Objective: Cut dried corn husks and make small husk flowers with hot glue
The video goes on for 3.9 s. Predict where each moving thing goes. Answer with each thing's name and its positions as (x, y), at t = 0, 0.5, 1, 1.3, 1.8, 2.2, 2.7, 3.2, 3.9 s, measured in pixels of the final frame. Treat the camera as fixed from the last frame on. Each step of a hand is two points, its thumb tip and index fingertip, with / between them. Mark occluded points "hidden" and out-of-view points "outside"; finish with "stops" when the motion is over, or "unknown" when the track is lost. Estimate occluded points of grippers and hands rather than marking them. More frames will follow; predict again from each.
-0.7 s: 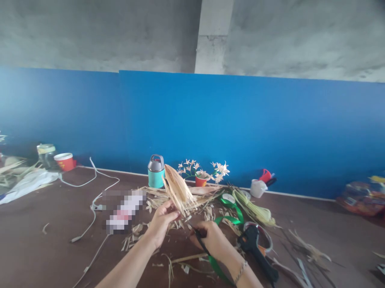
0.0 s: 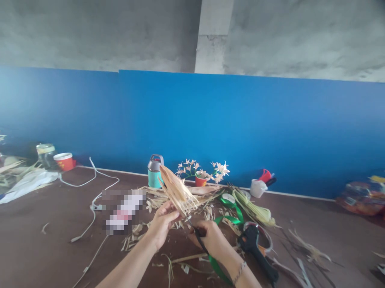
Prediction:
dried corn husk with fringed end: (177, 191) (177, 192) (176, 193) (175, 193) (173, 193) (172, 194) (172, 198) (172, 200) (164, 192)
left hand: (182, 213)/(182, 204) (183, 214)/(183, 205) (184, 215)/(183, 205) (184, 216)/(184, 206) (183, 218)/(181, 209) (173, 202)/(175, 202) (176, 205)/(175, 207) (178, 206)/(177, 209) (171, 202)/(168, 198)

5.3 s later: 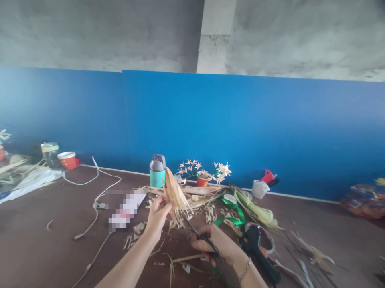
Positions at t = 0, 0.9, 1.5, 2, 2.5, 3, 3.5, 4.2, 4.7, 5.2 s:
dried corn husk with fringed end: (174, 192) (178, 197) (177, 197) (164, 187) (155, 192) (159, 194) (157, 192) (156, 190) (163, 190) (158, 186)
black-handled scissors: (199, 236) (199, 237) (198, 236) (203, 234) (211, 248) (208, 247) (208, 237) (206, 233) (202, 231) (212, 255)
left hand: (174, 202)/(172, 199) (179, 206)/(177, 202) (179, 206)/(176, 202) (171, 200)/(169, 198) (165, 196)/(163, 198) (165, 196)/(164, 199) (167, 198)/(165, 198) (171, 200)/(169, 197) (175, 202)/(172, 199) (173, 200)/(169, 197)
right hand: (193, 246)/(193, 248) (191, 244)/(193, 249) (192, 245)/(193, 248) (196, 243)/(195, 244) (207, 255)/(211, 261) (203, 250)/(209, 258) (200, 241)/(205, 247) (192, 235)/(195, 239) (193, 237)/(193, 238) (207, 269)/(214, 271)

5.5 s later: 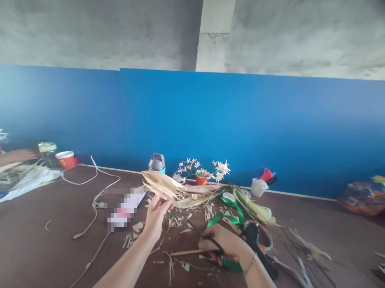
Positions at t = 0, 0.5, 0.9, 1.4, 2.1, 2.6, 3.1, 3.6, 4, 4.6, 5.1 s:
dried corn husk with fringed end: (161, 185) (172, 190) (173, 191) (172, 192) (172, 192) (171, 192) (172, 192) (174, 192) (176, 192) (181, 192) (182, 193)
black-handled scissors: (208, 239) (198, 231) (197, 231) (197, 231) (197, 230) (197, 229) (197, 229) (197, 230) (198, 231) (202, 236) (201, 236)
left hand: (172, 200)/(170, 194) (180, 206)/(178, 198) (181, 207)/(179, 199) (181, 207)/(179, 199) (182, 208)/(179, 200) (182, 208)/(179, 200) (181, 208)/(180, 200) (181, 209)/(180, 200) (180, 211)/(180, 201) (180, 212)/(183, 204) (180, 213)/(184, 202)
right hand: (199, 246)/(203, 252) (189, 240)/(191, 239) (188, 238)/(189, 238) (188, 237)/(189, 237) (188, 236)/(190, 238) (186, 234)/(191, 238) (187, 235)/(192, 239) (188, 237)/(191, 239) (192, 240)/(193, 242) (196, 243)/(195, 248) (196, 242)/(196, 248)

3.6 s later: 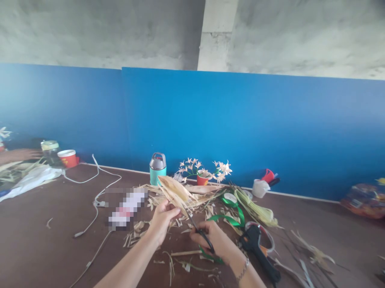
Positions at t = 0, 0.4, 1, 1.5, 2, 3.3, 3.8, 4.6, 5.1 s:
dried corn husk with fringed end: (175, 192) (177, 192) (182, 192) (183, 193) (185, 196) (176, 194) stops
right hand: (189, 237)/(192, 240) (192, 240)/(193, 243) (197, 243)/(196, 248) (197, 243)/(197, 249) (193, 241)/(194, 245) (194, 244)/(194, 244) (194, 246)/(193, 246) stops

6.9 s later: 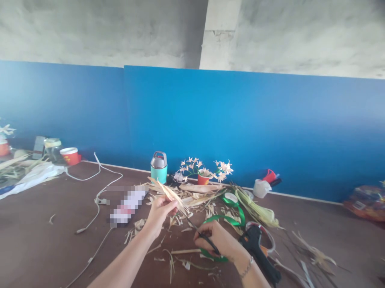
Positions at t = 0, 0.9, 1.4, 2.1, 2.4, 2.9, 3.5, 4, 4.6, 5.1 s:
dried corn husk with fringed end: (168, 194) (169, 195) (169, 195) (169, 196) (169, 196) (169, 198) (165, 193) (172, 190) (178, 191) (179, 192)

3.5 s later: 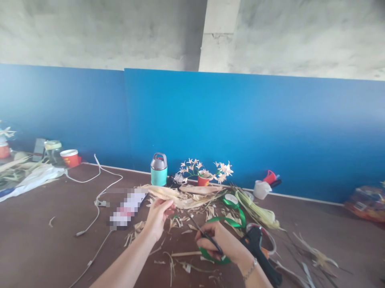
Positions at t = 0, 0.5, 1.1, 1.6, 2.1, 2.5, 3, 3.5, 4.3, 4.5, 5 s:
dried corn husk with fringed end: (165, 194) (172, 191) (178, 193) (179, 193) (158, 189) (160, 191) stops
black-handled scissors: (203, 234) (202, 234) (202, 236) (203, 236) (215, 223) (217, 224) (218, 221) (214, 218) (219, 220) (221, 221) (224, 222)
left hand: (175, 201)/(172, 201) (179, 203)/(177, 204) (183, 207)/(182, 208) (183, 209)/(182, 210) (173, 199)/(173, 198) (170, 196)/(167, 198) (175, 193)/(175, 199) (178, 225)/(185, 227) (180, 224)/(188, 221) (176, 222)/(184, 220) (179, 225)/(188, 220)
right hand: (199, 244)/(198, 243) (198, 244)/(197, 245) (197, 245)/(198, 247) (199, 245)/(200, 250) (205, 221)/(210, 222) (210, 220)/(218, 222) (213, 218)/(221, 223) (211, 218)/(213, 215) (212, 220)/(206, 220) (203, 224)/(198, 226) (200, 226)/(196, 229)

